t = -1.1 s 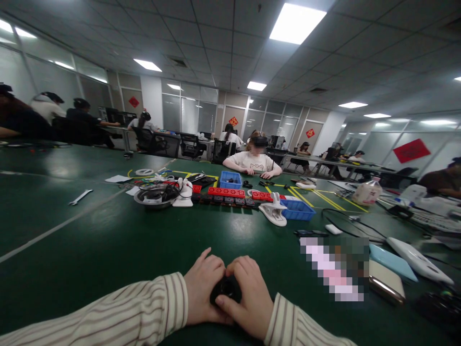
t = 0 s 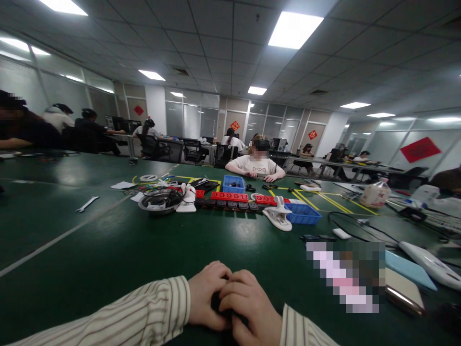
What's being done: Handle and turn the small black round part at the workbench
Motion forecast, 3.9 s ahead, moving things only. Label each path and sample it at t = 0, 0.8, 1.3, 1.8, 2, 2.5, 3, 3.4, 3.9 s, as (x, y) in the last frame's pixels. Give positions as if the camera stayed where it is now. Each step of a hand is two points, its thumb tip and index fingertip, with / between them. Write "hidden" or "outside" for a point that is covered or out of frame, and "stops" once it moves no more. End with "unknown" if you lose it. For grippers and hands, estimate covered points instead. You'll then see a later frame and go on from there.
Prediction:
small black round part: (224, 306) (221, 307) (229, 304) (225, 310) (232, 305) (228, 308) (231, 302) (226, 306) (231, 300)
left hand: (228, 334)/(230, 308) (224, 339)/(225, 312) outside/(234, 295) (223, 342)/(238, 309) outside/(236, 286) (223, 327)/(233, 307) (232, 335)/(231, 294) (223, 325)/(231, 309) (234, 330)/(231, 295)
right hand: (234, 319)/(218, 318) (230, 326)/(214, 328) (217, 310)/(230, 296) (235, 315)/(217, 313) (229, 320)/(227, 289) (233, 320)/(220, 309) (219, 311)/(229, 295) (239, 323)/(223, 314) (221, 307)/(231, 293)

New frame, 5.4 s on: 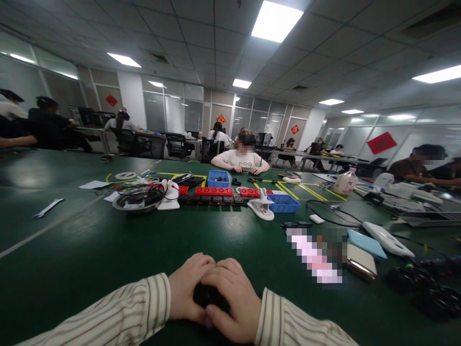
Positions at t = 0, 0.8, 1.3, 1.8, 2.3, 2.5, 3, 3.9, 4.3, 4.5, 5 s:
left hand: (212, 323)/(219, 280) (210, 321)/(223, 286) (210, 313)/(214, 290) (213, 322)/(222, 279) (210, 316)/(214, 296) (214, 319)/(217, 292) (216, 313)/(214, 291) (212, 320)/(212, 293) (207, 327)/(221, 283) (213, 328)/(219, 275) (204, 317)/(213, 295)
right hand: (208, 313)/(199, 290) (212, 307)/(198, 295) (208, 296)/(209, 289) (211, 307)/(199, 292) (216, 305)/(207, 302) (218, 312)/(202, 313) (206, 294)/(214, 288) (200, 301)/(211, 292) (214, 311)/(202, 287) (206, 304)/(214, 278) (213, 307)/(206, 292)

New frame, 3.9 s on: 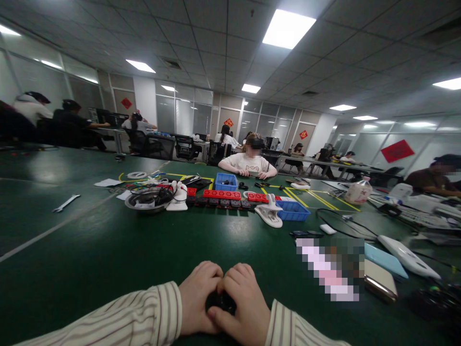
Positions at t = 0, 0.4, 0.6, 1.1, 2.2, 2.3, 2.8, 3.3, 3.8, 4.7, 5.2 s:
left hand: (219, 330)/(219, 301) (214, 336)/(228, 291) (221, 339)/(227, 283) (211, 326)/(220, 303) (219, 334)/(224, 278) (222, 338)/(222, 275) (211, 313)/(218, 298) (225, 335)/(222, 285) (215, 316)/(222, 300) (215, 319)/(220, 303) (224, 332)/(224, 290)
right hand: (208, 308)/(220, 300) (224, 321)/(213, 294) (215, 313)/(223, 286) (222, 316)/(215, 300) (229, 312)/(218, 286) (223, 303)/(224, 276) (217, 311)/(214, 296) (208, 310)/(225, 284) (229, 319)/(215, 312) (224, 309)/(215, 302) (210, 306)/(227, 292)

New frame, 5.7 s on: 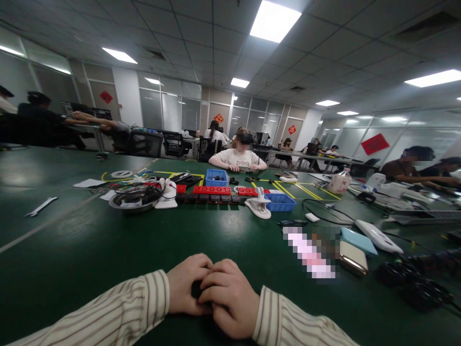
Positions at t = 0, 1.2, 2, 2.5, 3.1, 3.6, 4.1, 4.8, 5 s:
small black round part: (205, 292) (212, 285) (211, 287) (209, 292) (211, 286) (206, 297) (211, 290) stops
left hand: (207, 314)/(210, 293) (213, 324)/(216, 272) (208, 318)/(221, 271) (205, 310)/(215, 289) (212, 319)/(212, 277) (206, 313)/(213, 298) (211, 316)/(213, 287) (214, 321)/(219, 277) (211, 315)/(215, 290)
right hand: (215, 307)/(199, 308) (208, 293)/(210, 275) (209, 296)/(205, 277) (212, 299)/(203, 290) (203, 296)/(211, 276) (216, 311)/(206, 307) (199, 302)/(211, 286) (200, 304)/(211, 280) (200, 300)/(210, 287)

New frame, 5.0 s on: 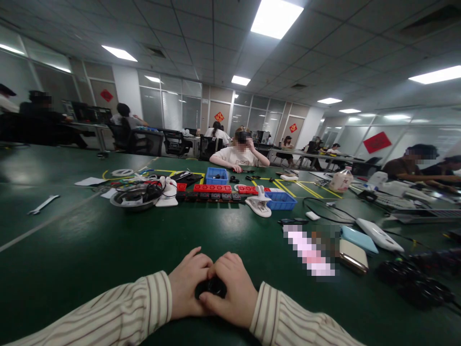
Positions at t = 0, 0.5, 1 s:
small black round part: (212, 287) (208, 296) (211, 287)
right hand: (200, 297)/(211, 284) (215, 307)/(199, 301) (203, 294)/(213, 283)

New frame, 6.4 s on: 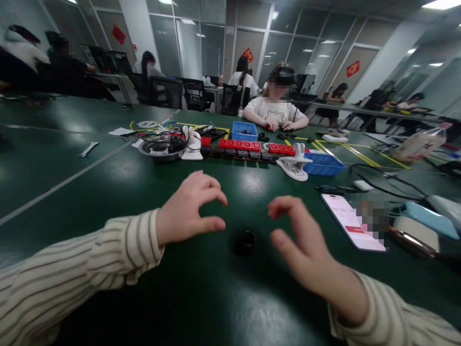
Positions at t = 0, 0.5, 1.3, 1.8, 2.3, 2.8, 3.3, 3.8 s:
small black round part: (246, 242) (237, 241) (240, 243) (240, 245) (240, 247) (232, 245) (239, 244) (238, 247)
right hand: (271, 230)/(267, 208) (232, 244)/(236, 235) (261, 223)/(279, 242) (231, 262)/(238, 238) (239, 269)/(232, 236) (247, 268)/(230, 256) (235, 250)/(238, 240) (238, 269)/(237, 247)

